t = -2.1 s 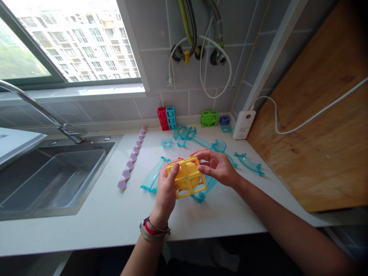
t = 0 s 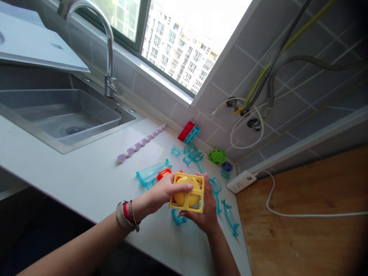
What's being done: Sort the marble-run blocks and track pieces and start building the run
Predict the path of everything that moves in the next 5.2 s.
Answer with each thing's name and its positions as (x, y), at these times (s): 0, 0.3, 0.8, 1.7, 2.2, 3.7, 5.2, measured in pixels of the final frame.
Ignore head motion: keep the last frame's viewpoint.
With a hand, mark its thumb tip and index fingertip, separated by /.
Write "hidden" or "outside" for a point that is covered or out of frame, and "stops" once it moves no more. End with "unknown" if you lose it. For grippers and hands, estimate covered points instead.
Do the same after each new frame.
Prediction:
yellow block assembly: (187, 192) (177, 195) (140, 182) (198, 139) (198, 143) (198, 148) (198, 148)
green block assembly: (217, 156) (217, 156) (217, 156) (217, 156) (217, 156) (216, 159) (206, 155)
left hand: (194, 186)/(194, 180) (193, 196)/(190, 169) (200, 203)/(188, 155) (186, 170)/(189, 174) (185, 172)/(189, 176) (188, 173)/(191, 180) (188, 173)/(190, 181)
right hand: (180, 217)/(205, 175) (202, 204)/(198, 180) (210, 192)/(206, 172) (212, 147)/(214, 140) (210, 149)/(211, 143) (217, 155)/(216, 151) (193, 132)/(194, 123)

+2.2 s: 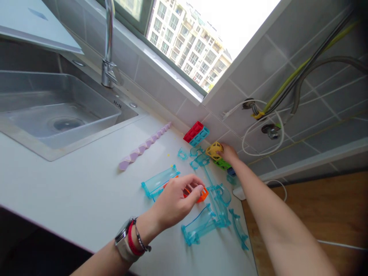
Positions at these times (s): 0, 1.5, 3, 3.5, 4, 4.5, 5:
red block tower: (193, 132) (193, 132) (193, 132) (197, 135) (202, 141) (201, 142) (205, 143)
light blue block tower: (200, 136) (200, 136) (199, 137) (203, 141) (208, 147) (206, 150) (209, 152)
left hand: (205, 188)/(207, 192) (208, 190)/(209, 196) (207, 190)/(208, 197) (207, 191)/(207, 201) stops
right hand: (217, 152)/(217, 145) (223, 159)/(222, 154) (201, 133)/(203, 124) (207, 138)/(205, 128) (213, 142)/(213, 134) (204, 141)/(204, 130) (211, 145)/(208, 133)

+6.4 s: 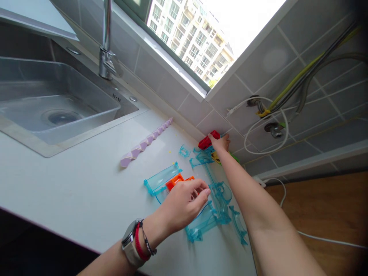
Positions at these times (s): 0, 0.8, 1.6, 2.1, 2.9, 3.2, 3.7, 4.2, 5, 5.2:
orange block assembly: (182, 181) (201, 190) (206, 185) (210, 184) (216, 186) (215, 186) (213, 187) (214, 192) (217, 199) (222, 198)
curved clear teal track: hidden (176, 199) (176, 199) (183, 201) (202, 218) (210, 224) (225, 251) stops
left hand: (210, 192)/(212, 199) (199, 174)/(198, 177) (195, 192)/(198, 175) (193, 187)/(199, 176) (206, 198)/(205, 186) (206, 198)/(204, 186) (207, 196)/(204, 184) (210, 198)/(208, 190) (212, 208)/(209, 185) (211, 211)/(208, 183)
right hand: (210, 135)/(227, 135) (202, 195)/(206, 183) (219, 195)/(224, 182) (225, 196)/(235, 185) (225, 200)/(236, 183) (226, 199)/(233, 184) (228, 199)/(232, 179) (232, 199)/(227, 189) (225, 204)/(222, 189) (231, 199)/(225, 187)

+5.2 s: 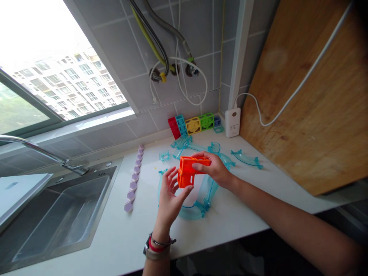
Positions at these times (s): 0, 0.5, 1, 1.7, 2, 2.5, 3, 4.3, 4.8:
orange block assembly: (190, 170) (185, 172) (185, 175) (189, 170) (190, 170) (185, 179) (185, 182) stops
left hand: (191, 185)/(177, 169) (171, 177)/(160, 169) (175, 178)/(166, 168) (184, 183)/(175, 166) (184, 184)/(164, 165) (175, 178)/(168, 171) (176, 179)/(174, 175) (189, 190)/(173, 179) (187, 188)/(173, 177)
right hand: (193, 166)/(192, 158) (191, 172)/(191, 162) (190, 175)/(189, 166) (195, 165)/(194, 159) (196, 173)/(196, 161) (192, 180)/(190, 172) (192, 182)/(191, 175) (191, 173)/(193, 171) (190, 171)/(192, 174)

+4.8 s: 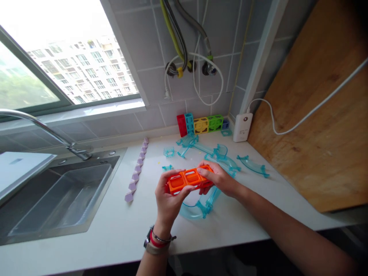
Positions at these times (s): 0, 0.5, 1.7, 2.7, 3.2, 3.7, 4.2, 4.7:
orange block assembly: (189, 180) (187, 180) (186, 176) (170, 195) (158, 139) (168, 128) (174, 128) (174, 128)
left hand: (193, 186)/(179, 173) (190, 184)/(177, 173) (178, 180)/(170, 165) (187, 197)/(163, 164) (152, 180)/(153, 169) (170, 182)/(176, 179) stops
right hand: (197, 169)/(198, 172) (197, 170)/(198, 169) (202, 171)/(199, 164) (175, 196)/(152, 180) (162, 123)/(153, 115) (168, 122)/(164, 116) (175, 123)/(171, 118) (174, 122)/(171, 118)

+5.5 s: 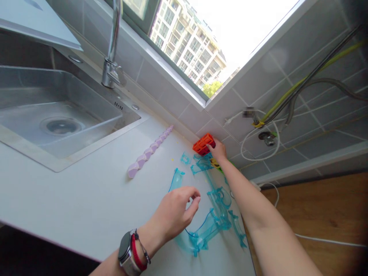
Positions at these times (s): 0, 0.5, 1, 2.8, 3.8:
small clear teal square piece: (186, 159) (186, 158) (224, 163) (229, 181) (225, 178)
left hand: (199, 199)/(201, 202) (202, 206)/(203, 206) (183, 176)/(182, 175) (184, 192)/(182, 189) (183, 192)/(182, 190)
right hand: (208, 144)/(211, 136) (186, 161)/(186, 151) (219, 167)/(223, 152) (226, 174)/(228, 174) (221, 176)/(224, 174)

